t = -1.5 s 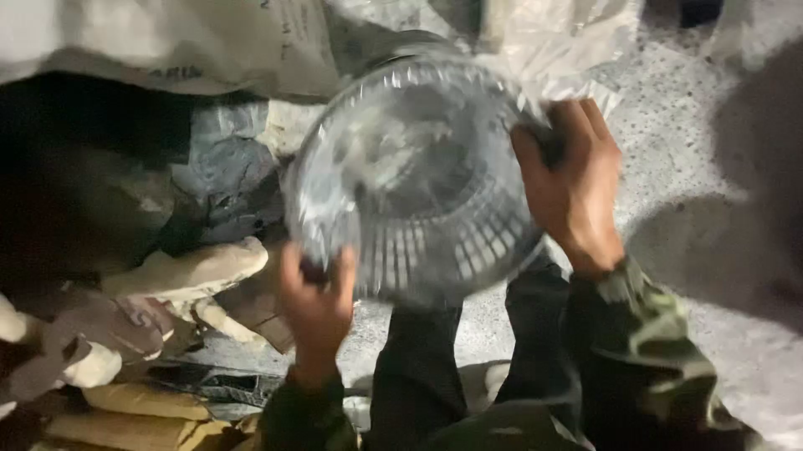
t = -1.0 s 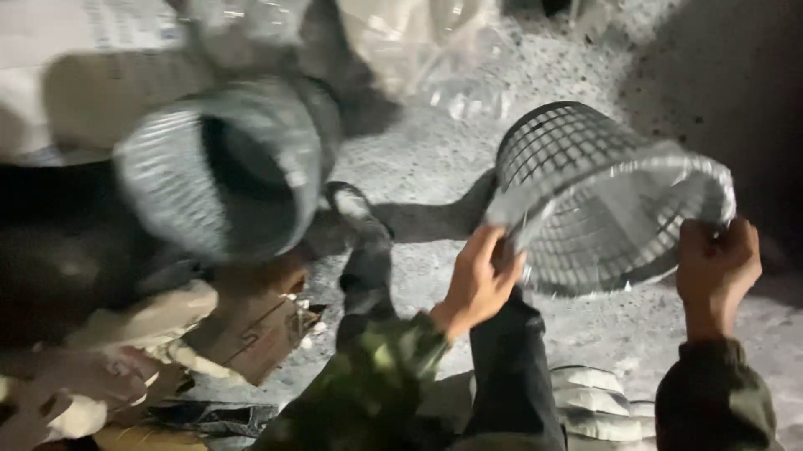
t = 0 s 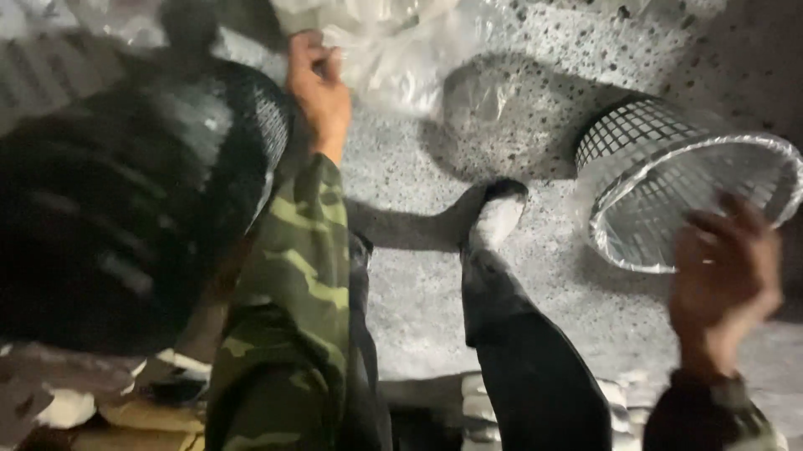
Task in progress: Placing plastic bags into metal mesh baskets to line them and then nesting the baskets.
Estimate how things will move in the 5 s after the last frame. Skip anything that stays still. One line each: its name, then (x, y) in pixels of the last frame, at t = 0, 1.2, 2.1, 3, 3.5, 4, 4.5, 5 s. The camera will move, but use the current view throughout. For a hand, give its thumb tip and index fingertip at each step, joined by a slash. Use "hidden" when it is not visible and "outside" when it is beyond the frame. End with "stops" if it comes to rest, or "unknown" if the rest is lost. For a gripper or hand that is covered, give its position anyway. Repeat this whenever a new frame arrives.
clear plastic bag: (383, 44) outside (8, 394) (10, 396) outside (141, 287) (49, 333) (32, 364)
left hand: (334, 59)/(323, 52) outside (9, 368)/outside outside outside (161, 382)/(123, 375) (12, 373)/(5, 358) outside
right hand: (695, 240)/(711, 220) outside outside/(75, 433) (179, 409)/(140, 399) (71, 342)/(63, 322) (219, 242)/(220, 223) (132, 302)/(108, 294) (129, 289)/(60, 293)

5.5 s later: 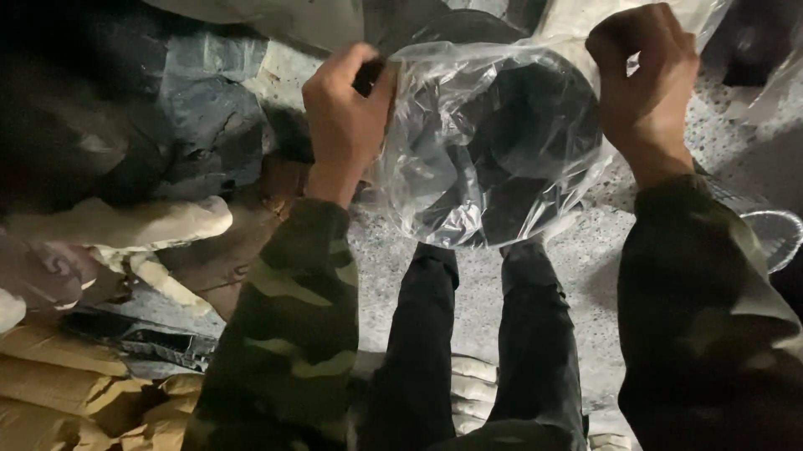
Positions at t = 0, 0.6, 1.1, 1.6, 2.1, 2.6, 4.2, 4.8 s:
black mesh basket: (489, 135) (485, 133) (502, 115) (518, 103) (517, 119) (576, 160) (790, 269) hidden
clear plastic bag: (489, 140) (481, 133) (474, 125) (472, 117) (498, 122) (544, 156) (789, 272) hidden
stack of folded plastic bags: (602, 19) (602, 19) (602, 19) (602, 19) (602, 19) (602, 19) (602, 19) outside
clear plastic wrapper with red mark: hidden hidden hidden hidden hidden hidden (698, 53) (702, 13)
left hand: (392, 62)/(381, 64) (370, 200)/(362, 188) (533, 98)/(480, 54) (525, 88)/(499, 49) (437, 162)/(413, 150) (493, 231)/(466, 208) (672, 50)/(691, 21) (687, 58)/(695, 59)
right hand: (600, 36)/(604, 42) (606, 131)/(604, 107) (622, 129)/(623, 93) (636, 113)/(639, 91) (612, 110)/(645, 103) (704, 147)/(727, 144) (787, 254)/(791, 249) (682, 86)/(708, 58)

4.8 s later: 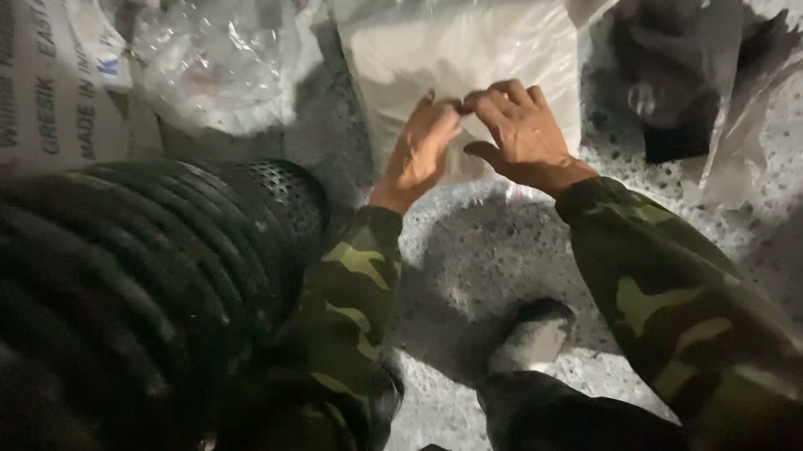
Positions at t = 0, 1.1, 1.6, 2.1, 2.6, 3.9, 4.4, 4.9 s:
stack of folded plastic bags: (464, 81) (479, 96) (473, 121) (461, 115) (471, 123) (463, 125) (493, 138) (502, 114)
clear plastic wrapper with red mark: (464, 81) (487, 79) (477, 91) (465, 98) (468, 101) (469, 91) (482, 91) (495, 96)
left hand: (447, 125)/(456, 121) (420, 183)/(410, 181) (416, 141)/(377, 118) (426, 125)/(359, 106) (440, 138)/(382, 101) (467, 179)/(435, 114) (428, 217)/(360, 152) (358, 170)/(337, 142)
right hand: (473, 153)/(467, 112) (593, 88)/(549, 85) (533, 166)/(513, 146) (468, 110)/(470, 74) (506, 97)/(511, 67) (530, 55)/(528, 53) (674, 63)/(661, 65) (661, 37)/(653, 41)

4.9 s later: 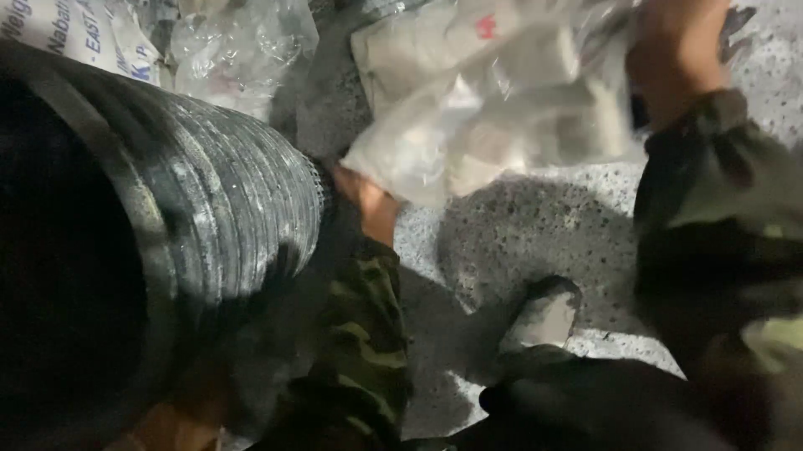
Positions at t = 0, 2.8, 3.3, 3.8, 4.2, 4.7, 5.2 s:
clear plastic bag: hidden (459, 152) (483, 156) (475, 114) (483, 128) (393, 232) (371, 218)
stack of folded plastic bags: (496, 100) (456, 124) stops
left hand: (359, 148)/(340, 124) (484, 179)/(480, 179) (451, 168)/(453, 169) (470, 161)/(432, 131) (459, 148)/(451, 133) (322, 185)/(311, 174) (186, 329)/(163, 321)

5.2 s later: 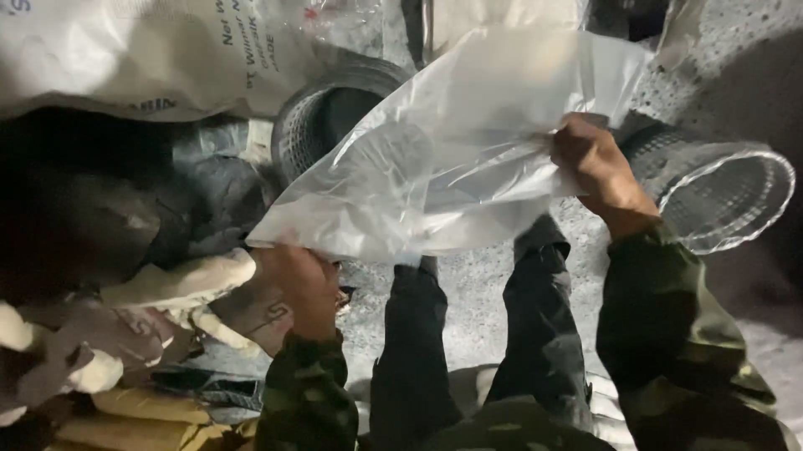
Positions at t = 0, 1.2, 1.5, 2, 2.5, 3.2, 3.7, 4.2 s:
clear plastic bag: (458, 157) (398, 154) (450, 177) (403, 160) (342, 178) (347, 147) (351, 152) (328, 176)
left hand: (305, 219)/(286, 213) (290, 144)/(280, 128) (370, 198)/(358, 174) (404, 225)/(387, 198) (221, 151)/(205, 141) (396, 229)/(380, 195) (328, 209)/(336, 194) (313, 227)/(309, 232)
right hand: (583, 150)/(565, 157) (467, 191)/(470, 213) (459, 205)/(466, 205) (417, 200)/(429, 197) (484, 207)/(498, 197) (401, 134)/(408, 136) (471, 106)/(472, 104) (386, 175)/(377, 173)

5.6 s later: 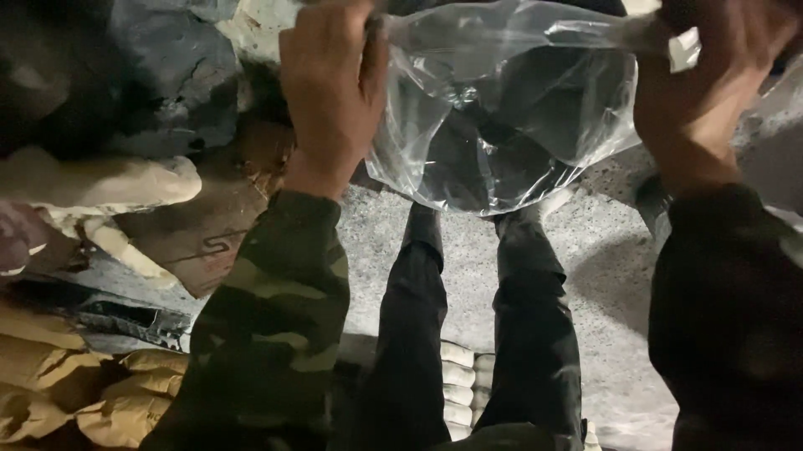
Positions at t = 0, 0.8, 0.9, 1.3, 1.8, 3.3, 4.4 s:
black mesh basket: (502, 94) (502, 94) (502, 94) (530, 93) (554, 80) outside (802, 280)
clear plastic bag: (502, 100) (515, 109) (519, 108) (532, 93) (498, 94) outside (802, 283)
left hand: (386, 34)/(374, 6) (410, 19)/(397, 13) (396, 48)/(387, 36) (430, 150)/(412, 127) (555, 70)/(511, 26) outside (728, 130)/(732, 114)
right hand: (644, 32)/(651, 12) (655, 23)/(645, 30) (658, 37)/(667, 23) (656, 118)/(661, 95) (687, 123)/(687, 106) outside unknown

